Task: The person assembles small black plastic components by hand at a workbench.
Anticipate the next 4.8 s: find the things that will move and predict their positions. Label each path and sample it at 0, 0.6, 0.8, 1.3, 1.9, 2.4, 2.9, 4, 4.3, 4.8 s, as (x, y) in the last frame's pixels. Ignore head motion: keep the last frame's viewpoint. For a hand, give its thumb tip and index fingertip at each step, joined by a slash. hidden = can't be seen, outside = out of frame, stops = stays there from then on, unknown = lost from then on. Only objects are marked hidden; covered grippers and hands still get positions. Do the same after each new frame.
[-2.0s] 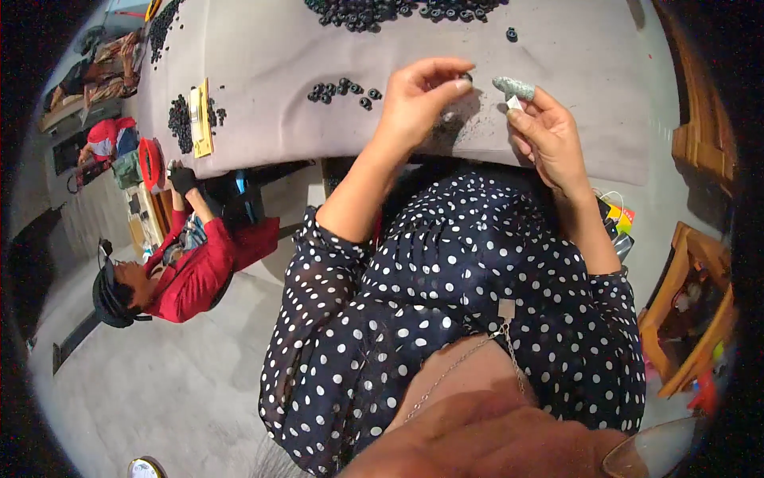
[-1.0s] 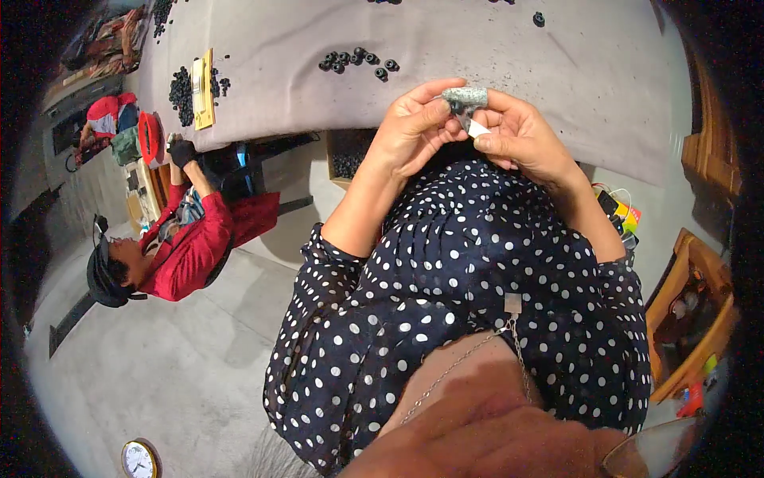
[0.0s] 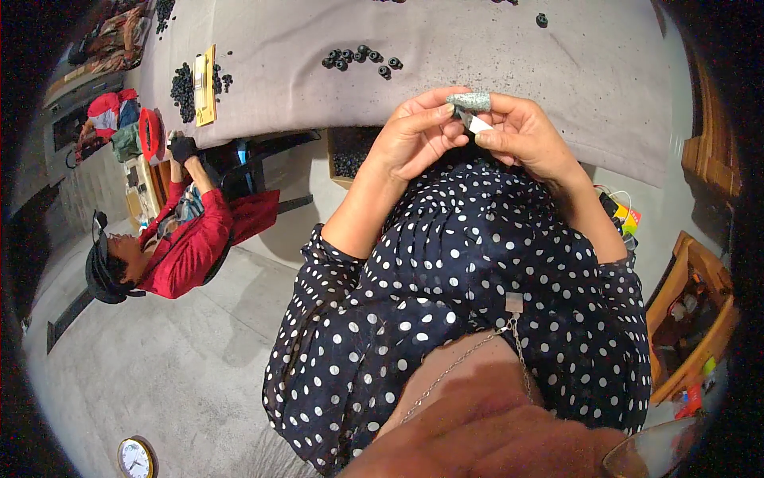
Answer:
small white-handled trimming blade: (475, 123) (477, 126) (479, 127) (479, 123) (477, 128) (473, 129) (475, 132) (471, 134) (477, 121) (503, 107)
small black plastic ring: (458, 111) (459, 113) (461, 115) (463, 120) (460, 118) (459, 127) (456, 119) (453, 124) (438, 111) (412, 80)
left hand: (445, 107)/(464, 93) (447, 108)/(468, 93) (446, 110)/(469, 93) (449, 114)/(471, 99) (446, 113)/(471, 95) (444, 120)/(466, 101) (444, 113)/(466, 96) (442, 119)/(465, 99) (424, 112)/(432, 92) (411, 36)/(409, 28)
right hand: (479, 133)/(458, 110) (479, 137)/(459, 111) (481, 138)/(460, 112) (481, 135)/(459, 111) (479, 141)/(458, 113) (474, 140)/(454, 121) (476, 143)/(455, 113) (474, 145)/(454, 121) (476, 133)/(462, 117) (500, 117)/(488, 100)

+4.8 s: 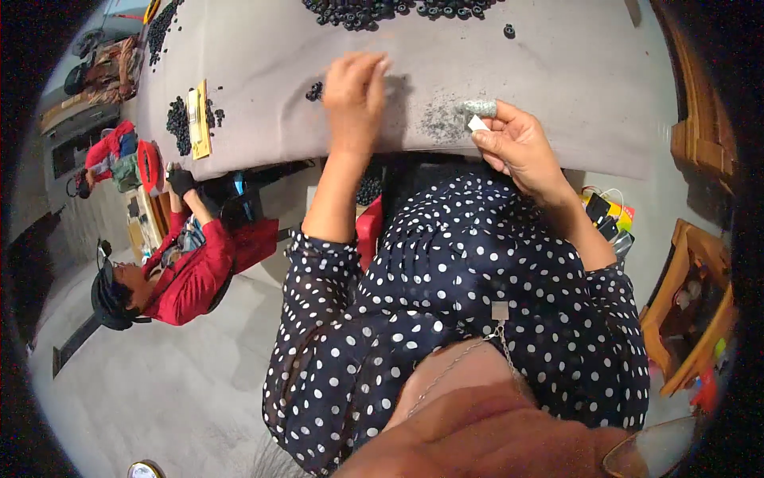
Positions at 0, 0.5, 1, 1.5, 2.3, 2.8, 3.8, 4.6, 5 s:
small white-handled trimming blade: (476, 124) (516, 97) (471, 120) (453, 138) (452, 145) (453, 139) (449, 149) stops
small black plastic ring: (390, 107) (363, 82) stops
small black plastic ring: (509, 31) (513, 40) (437, 97) (439, 124) (435, 133) (435, 132) (430, 135) (433, 142) (432, 141)
left hand: (385, 65)/(383, 56) (511, 40)/(507, 36) (426, 93)/(436, 86) (428, 120)/(439, 109) (426, 129)/(438, 112) (426, 129)/(438, 109) (418, 130)/(436, 108) (422, 136)/(439, 111) (423, 139)/(433, 112)
right hand: (474, 135)/(462, 119) (513, 104)/(505, 78) (471, 129)/(459, 100) (456, 145)/(443, 126) (455, 155)/(437, 140) (453, 147)/(441, 137) (452, 157)/(434, 136) (454, 159)/(437, 143) (450, 164)/(435, 149)

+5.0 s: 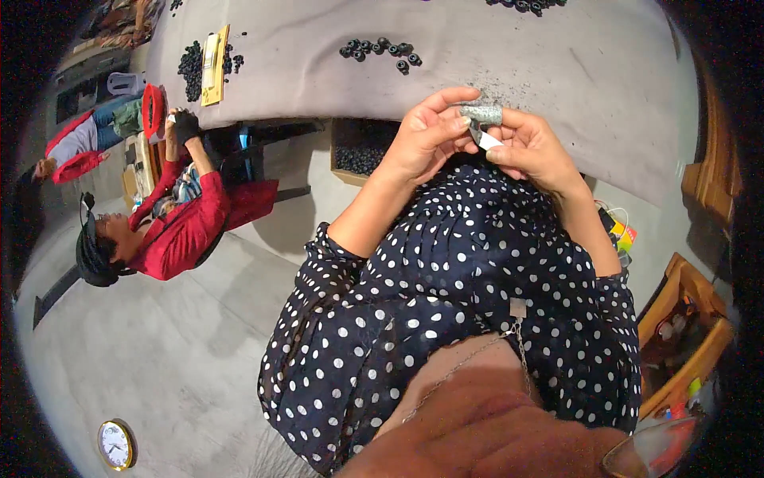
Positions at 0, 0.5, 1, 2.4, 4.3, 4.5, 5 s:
small white-handled trimming blade: (486, 140) (485, 137) (489, 129) (497, 126) (493, 134) stops
small black plastic ring: (473, 123) (470, 121) (477, 121) hidden (380, 69) stops
left hand: (464, 119)/(476, 95) (459, 116)/(470, 101) (464, 118)/(475, 103) (404, 14)/(402, 7) (469, 110)/(484, 94) stops
right hand: (489, 150)/(473, 132) (485, 145)/(469, 120) (490, 139)/(477, 122) (495, 136)/(484, 109) (495, 140)/(479, 115) stops

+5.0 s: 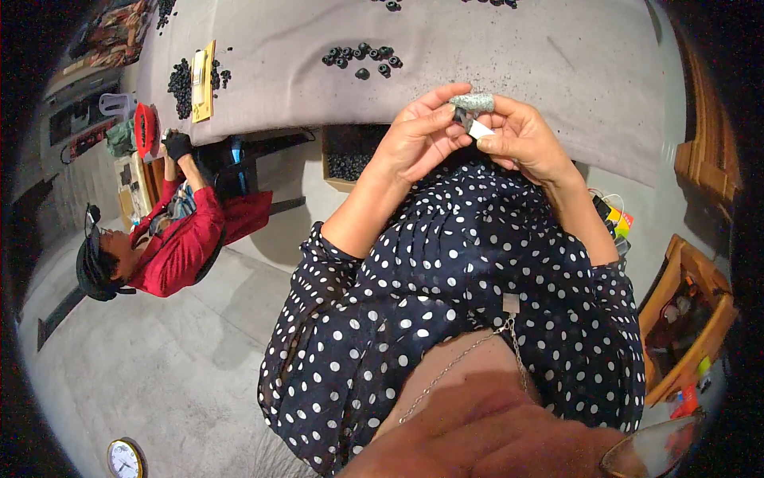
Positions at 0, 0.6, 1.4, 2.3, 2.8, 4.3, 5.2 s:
small white-handled trimming blade: (476, 129) (475, 133) (474, 131) (472, 122) (478, 126) (488, 114) (476, 126)
small black plastic ring: (460, 115) (458, 118) (457, 118) (357, 63) hidden hidden hidden
small black plastic ring: (393, 6) (393, 6) (393, 6) (393, 6) (395, 6) (453, 77) (459, 110)
left hand: (450, 109)/(466, 87) (447, 111)/(466, 90) (447, 111)/(468, 91) (353, 68)/(350, 63) (393, 2)/outside (438, 68)/(447, 69) (445, 100)/(458, 101)
right hand: (479, 137)/(462, 112) (479, 142)/(460, 114) (478, 139)/(459, 115) (474, 133)/(460, 111) (478, 134)/(465, 114) (486, 125)/(478, 95) (475, 135)/(465, 112)

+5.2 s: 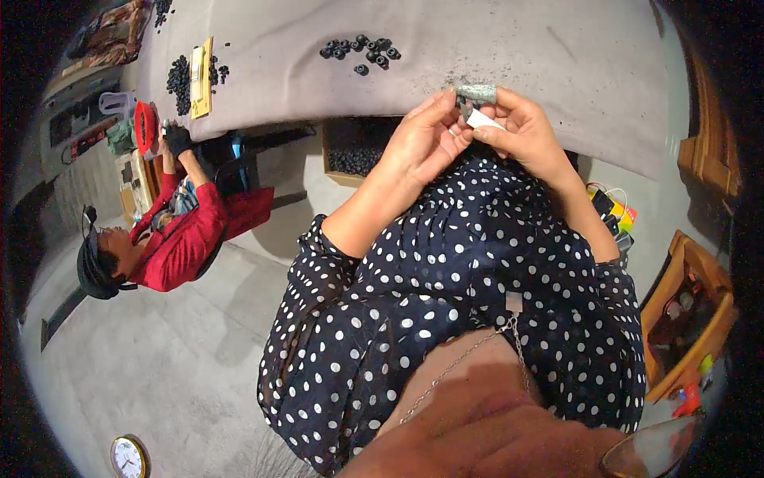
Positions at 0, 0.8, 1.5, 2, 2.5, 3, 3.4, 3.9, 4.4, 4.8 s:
small white-handled trimming blade: (477, 118) (470, 126) (471, 128) (475, 126) (473, 136) (477, 124) (477, 121) (482, 116) (484, 116) (505, 94)
small black plastic ring: (461, 102) (453, 107) (456, 111) (459, 121) (457, 120) (451, 117) (371, 64) hidden hidden hidden
small black plastic ring: hidden hidden hidden hidden hidden hidden hidden hidden outside (469, 64)
left hand: (446, 92)/(460, 93) (435, 98)/(454, 99) (442, 106)/(455, 94) (446, 115)/(459, 99) (442, 112)/(458, 95) (437, 111)/(449, 92) (372, 71)/(369, 60) outside (415, 3)/outside (461, 59)/(473, 53)
right hand: (477, 128)/(466, 104) (469, 135)/(458, 112) (474, 134)/(458, 112) (477, 137)/(462, 122) (477, 148)/(461, 126) (477, 136)/(463, 120) (476, 134)/(463, 114) (481, 128)/(467, 103) (484, 128)/(470, 103) (502, 106)/(495, 71)

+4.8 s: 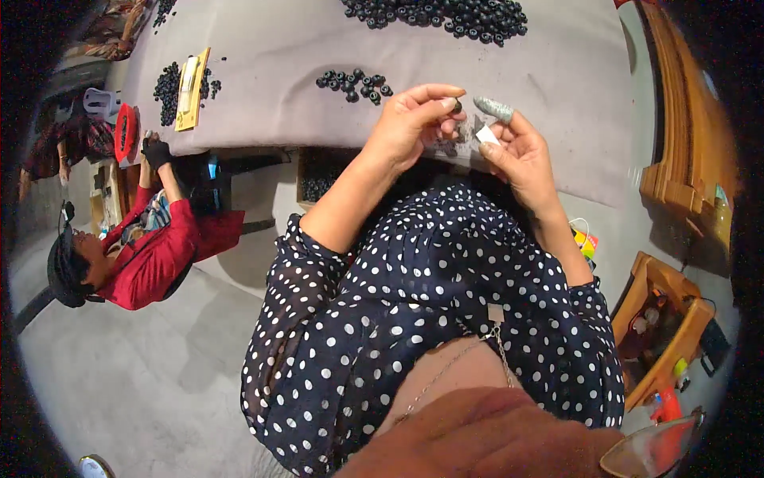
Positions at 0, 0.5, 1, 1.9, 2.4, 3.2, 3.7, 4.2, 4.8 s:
small white-handled trimming blade: (486, 135) (463, 153) (461, 157) (458, 159) (464, 161) (462, 142) stops
small black plastic ring: (456, 106) (452, 133) (448, 138) (445, 143) (445, 140) (344, 89) hidden hidden hidden
small black plastic ring: hidden hidden hidden hidden hidden hidden hidden (381, 32) (430, 81)
left hand: (450, 102)/(460, 97) (438, 128)/(449, 121) (433, 133)/(448, 123) (435, 137)/(448, 124) (436, 134)/(453, 122) (338, 97)/(334, 90) (360, 36)/(359, 31) (377, 36)/(374, 31) (422, 84)/(426, 76)
right hand: (483, 146)/(478, 114) (462, 163)/(455, 133) (464, 166)/(451, 136) (461, 166)/(446, 145) (465, 169)/(452, 144) (462, 152)/(452, 127) stops

